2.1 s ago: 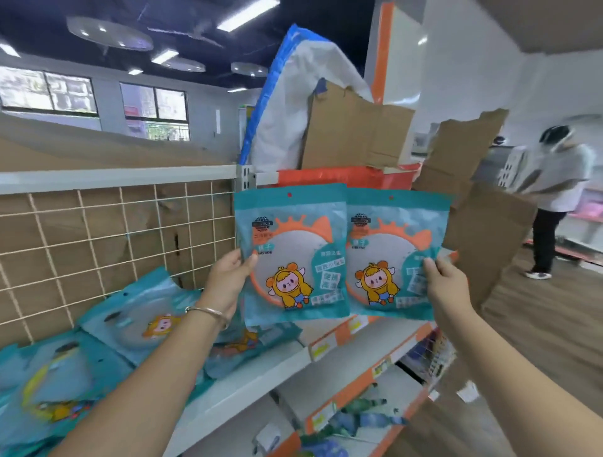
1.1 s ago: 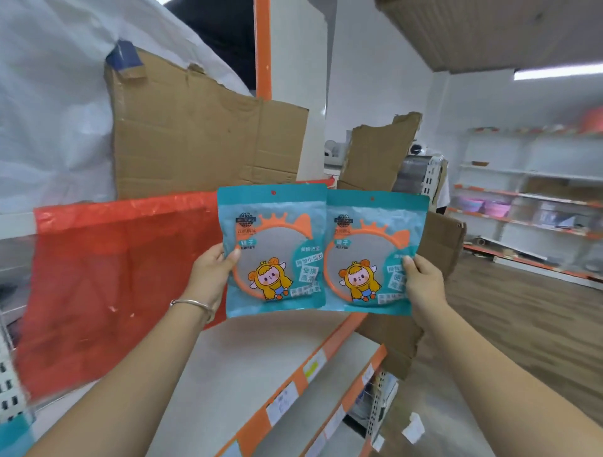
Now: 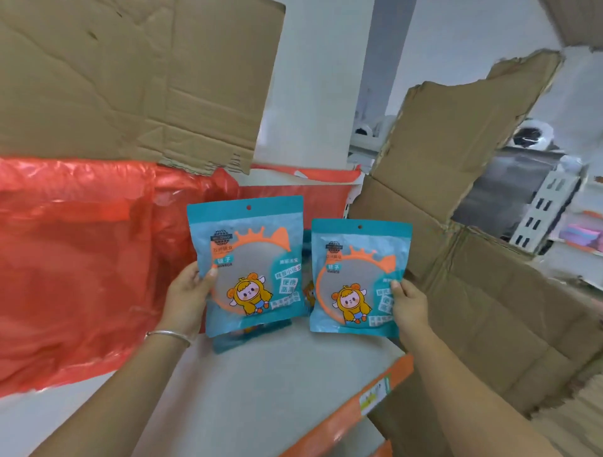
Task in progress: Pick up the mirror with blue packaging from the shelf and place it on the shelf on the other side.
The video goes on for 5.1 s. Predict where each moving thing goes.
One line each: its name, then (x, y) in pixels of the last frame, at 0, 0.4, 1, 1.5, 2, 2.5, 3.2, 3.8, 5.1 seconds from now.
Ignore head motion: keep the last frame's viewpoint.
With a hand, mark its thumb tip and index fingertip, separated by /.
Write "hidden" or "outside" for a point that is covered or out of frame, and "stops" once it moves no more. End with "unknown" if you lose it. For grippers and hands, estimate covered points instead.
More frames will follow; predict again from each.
orange mirror in blue packet: (252, 267) (254, 283) (252, 294) (256, 292) (252, 292) (254, 291) (256, 288) (257, 288) hidden
orange mirror in blue packet: (358, 278) (335, 270) (319, 272) (322, 273) (327, 271) (327, 271) (327, 271) (327, 271) hidden
left hand: (216, 269)/(220, 260) (224, 293)/(224, 283) (223, 303)/(226, 296) (229, 298)/(218, 296) (227, 299)/(209, 291) (228, 294)/(211, 275) (233, 281)/(209, 262) (241, 274)/(210, 263) unknown
right hand: (394, 281)/(383, 285) (360, 269)/(355, 275) (339, 268)/(336, 276) (345, 269)/(345, 269) (285, 312)/(279, 306) (275, 310)/(276, 302) (280, 295)/(283, 275) (291, 298)/(295, 278) unknown

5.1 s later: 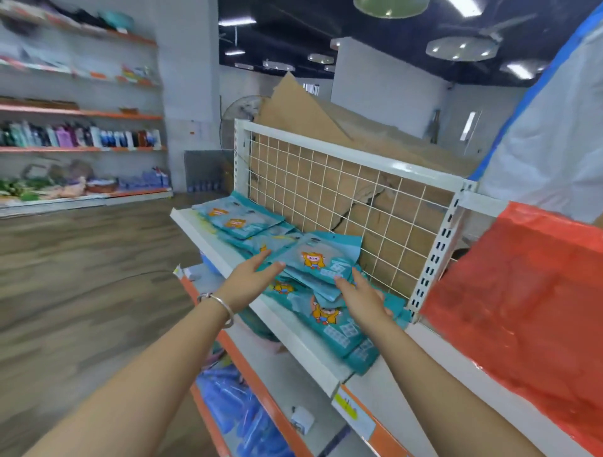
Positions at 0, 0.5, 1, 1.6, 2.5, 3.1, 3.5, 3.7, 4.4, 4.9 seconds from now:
light blue mirror in blue packet: (318, 256) (318, 253) (316, 256) (299, 246) (299, 255) (300, 255) (301, 250) (304, 246) (429, 280) outside
dark blue mirror in blue packet: (318, 284) (318, 284) (318, 284) (331, 268) (347, 289) (348, 292) (355, 294) (354, 298) (577, 410) outside
left hand: (285, 260)/(272, 246) (287, 234)/(287, 238) (307, 239)/(298, 244) (288, 231)/(282, 234) (284, 242)/(279, 246) (284, 243)/(275, 246) (284, 239)/(285, 244) (292, 233)/(290, 237) (399, 263)/(404, 265) outside
right hand: (338, 274)/(351, 263) (344, 247)/(347, 250) (345, 255)/(345, 258) (344, 266)/(348, 275) (385, 318)/(387, 317) (357, 293)/(372, 299) (382, 295)/(379, 304) (385, 299)/(384, 308) outside unknown

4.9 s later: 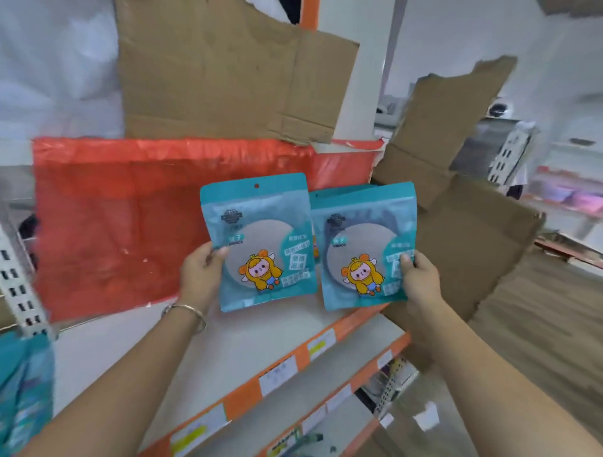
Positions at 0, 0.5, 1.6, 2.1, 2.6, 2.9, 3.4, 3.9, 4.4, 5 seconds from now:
light blue mirror in blue packet: (261, 241) (310, 225) (323, 228) stops
dark blue mirror in blue packet: (366, 247) (387, 231) (361, 222) (358, 220) (355, 221) (357, 223) (362, 218) (362, 218) (351, 226) (343, 227)
left hand: (226, 247)/(231, 245) (282, 233)/(288, 233) (302, 237)/(305, 235) (300, 233)/(299, 231) (299, 237)/(295, 235) (299, 239)/(292, 237) (299, 242)/(299, 238) (299, 242)/(302, 236) (298, 241)/(284, 238) (306, 251)/(294, 246)
right hand: (405, 256)/(393, 256) (418, 238)/(411, 235) (380, 224)/(376, 224) (373, 225)/(370, 226) (372, 223)/(370, 221) (372, 225)/(375, 221) (334, 237)/(330, 234) (338, 244)/(335, 230) (353, 255)/(357, 245) (361, 250)/(358, 244)

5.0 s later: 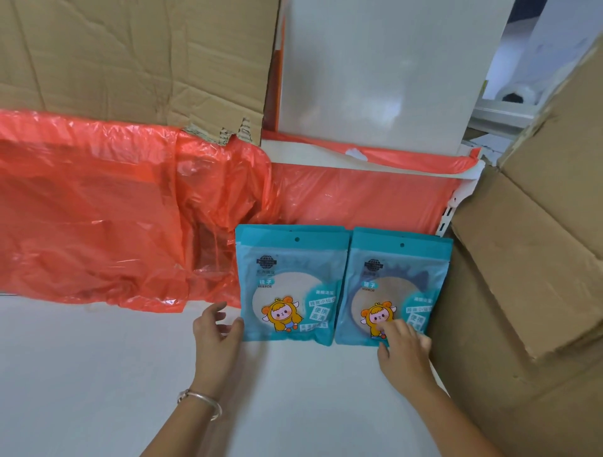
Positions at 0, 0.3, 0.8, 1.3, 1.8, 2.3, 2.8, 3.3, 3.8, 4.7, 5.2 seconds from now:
left hand: (238, 317)/(226, 300) (230, 326)/(210, 299) outside outside outside outside outside outside outside outside outside
right hand: (380, 349)/(377, 335) (332, 339)/(328, 325) (28, 314)/(44, 276) outside outside outside outside outside outside outside outside

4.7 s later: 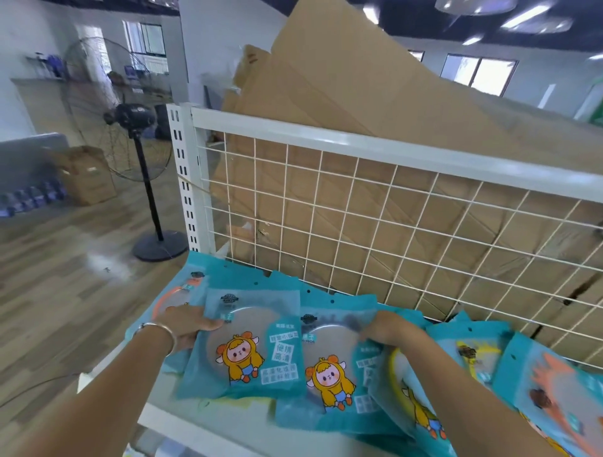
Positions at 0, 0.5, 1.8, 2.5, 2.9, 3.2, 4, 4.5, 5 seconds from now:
light blue mirror in blue packet: (249, 344) (247, 344) (255, 346) (360, 278) (594, 359) outside outside outside outside
dark blue mirror in blue packet: (337, 366) (332, 365) (345, 310) (493, 320) outside hidden hidden hidden hidden
left hand: (224, 327)/(227, 315) (225, 328)/(223, 322) (231, 321)/(224, 325) (329, 270)/(336, 266) (539, 331)/(547, 326) outside outside outside outside
right hand: (358, 334)/(368, 330) (352, 330)/(365, 327) (362, 296)/(366, 293) (558, 316)/(545, 318) outside unknown

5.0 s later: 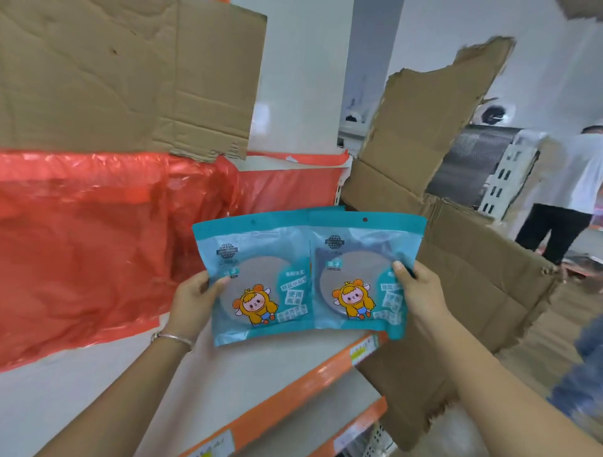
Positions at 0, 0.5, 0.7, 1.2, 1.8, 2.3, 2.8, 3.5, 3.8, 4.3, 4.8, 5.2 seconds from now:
light blue mirror in blue packet: (257, 278) (263, 268) (261, 267) (260, 266) (258, 269) (262, 270) (268, 265) (270, 264) (270, 264) (270, 264) hidden hidden
dark blue mirror in blue packet: (364, 273) (344, 257) (338, 256) (329, 255) (320, 252) (326, 247) (326, 247) (326, 247) (326, 247) hidden hidden hidden
left hand: (227, 277)/(230, 273) (234, 275)/(237, 270) (234, 276)/(237, 270) (234, 277)/(235, 277) (233, 277)/(216, 280) (223, 288)/(223, 285) (232, 284)/(232, 282) (228, 283)/(220, 278) (222, 300)/(214, 290) (60, 396)/(46, 379) unknown
right hand: (394, 263)/(387, 264) (366, 246)/(361, 248) (359, 244)/(357, 247) (346, 243)/(345, 245) (338, 237)/(341, 235) (289, 272)/(285, 269) (295, 264)/(289, 261) (305, 276)/(299, 266) (296, 287)/(290, 278) (175, 353)/(163, 337) outside unknown

